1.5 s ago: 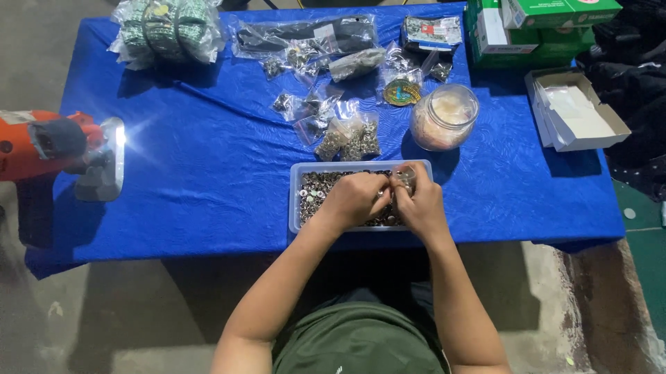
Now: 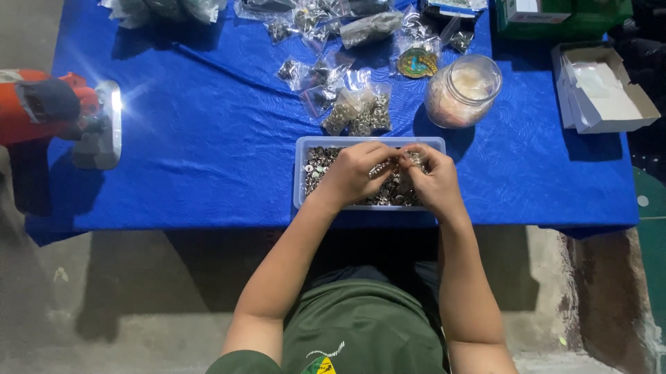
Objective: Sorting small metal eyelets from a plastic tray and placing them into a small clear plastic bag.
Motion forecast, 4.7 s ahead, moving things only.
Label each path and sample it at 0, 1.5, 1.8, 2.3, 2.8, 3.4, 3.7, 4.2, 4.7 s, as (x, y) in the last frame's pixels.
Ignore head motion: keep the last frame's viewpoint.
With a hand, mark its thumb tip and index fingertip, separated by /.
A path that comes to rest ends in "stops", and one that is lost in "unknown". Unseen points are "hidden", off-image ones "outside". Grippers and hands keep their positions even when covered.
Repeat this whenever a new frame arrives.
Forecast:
small clear plastic bag of eyelets: (413, 161) (416, 160) (413, 162) (436, 155) (414, 171) (449, 177) (438, 172) (405, 175) (358, 162)
left hand: (396, 166)/(402, 156) (397, 165)/(406, 161) (392, 168)/(401, 160) (389, 179)/(391, 167) (389, 160)/(391, 155) (379, 162)/(393, 161) (381, 162)/(390, 163) (399, 166)/(405, 165) (354, 173)/(367, 149)
right hand: (398, 162)/(394, 155) (393, 167)/(397, 156) (396, 162)/(398, 153) (417, 150)/(420, 145) (392, 165)/(403, 171) (426, 166)/(435, 176) (417, 184)/(438, 156) (397, 178)/(393, 162) (384, 192)/(394, 150)

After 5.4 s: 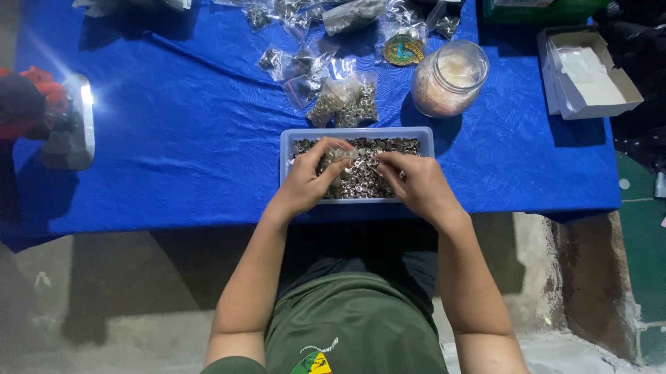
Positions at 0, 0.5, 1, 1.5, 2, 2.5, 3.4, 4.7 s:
right hand: (381, 165)/(373, 159) (381, 168)/(378, 161) (377, 179)/(373, 164) (386, 167)/(381, 160) (385, 165)/(379, 161) (389, 167)/(380, 158) (376, 176)/(372, 166) (375, 176)/(369, 162)

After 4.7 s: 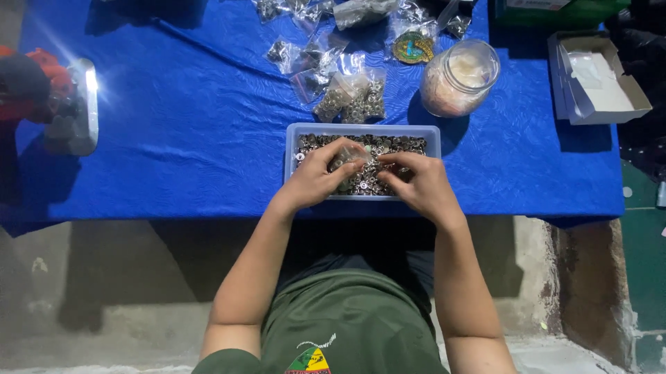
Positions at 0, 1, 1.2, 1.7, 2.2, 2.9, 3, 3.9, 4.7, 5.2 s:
right hand: (381, 173)/(376, 159) (373, 177)/(373, 164) (375, 175)/(373, 170) (382, 157)/(382, 157) (374, 178)/(375, 173) (376, 169)/(376, 155) (380, 167)/(379, 160) (371, 176)/(372, 165) (382, 157)/(379, 153) (388, 157)/(386, 153)

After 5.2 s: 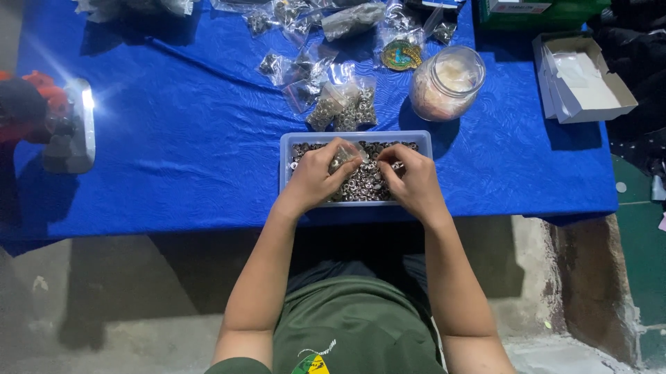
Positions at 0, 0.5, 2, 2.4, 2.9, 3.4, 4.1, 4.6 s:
right hand: (380, 163)/(378, 159) (376, 163)/(373, 160) (378, 167)/(369, 160) (375, 168)/(368, 158) (383, 168)/(373, 155) (376, 170)/(373, 162) (371, 172)/(370, 160) (371, 173)/(371, 164)

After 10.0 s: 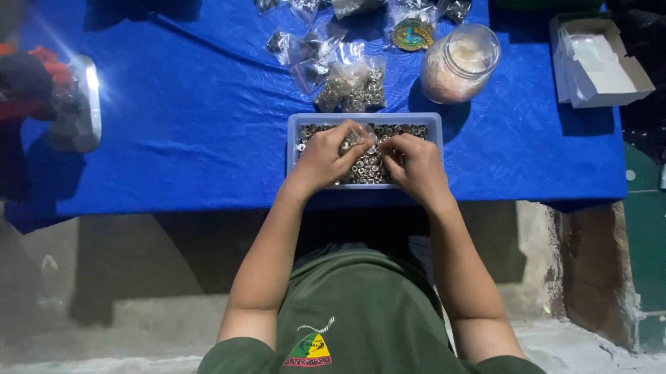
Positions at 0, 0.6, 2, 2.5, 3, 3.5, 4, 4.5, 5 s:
small clear plastic bag of eyelets: (356, 139) (353, 141) (346, 160) (349, 157) (343, 157) (345, 161) (348, 153) (355, 170) (365, 155)
left hand: (371, 147)/(366, 136) (365, 149)/(365, 136) (362, 178)/(363, 131) (364, 170)/(362, 151) (366, 167)/(359, 152) (366, 172)/(361, 151) (364, 160)/(354, 143) (371, 150)/(363, 148) (362, 148)/(368, 136)
right hand: (385, 154)/(379, 150) (368, 167)/(364, 156) (363, 163)/(362, 159) (372, 150)/(371, 147) (372, 157)/(363, 156) (360, 162)/(356, 161) (378, 149)/(381, 144) (368, 158)/(366, 149) (376, 149)/(371, 136)

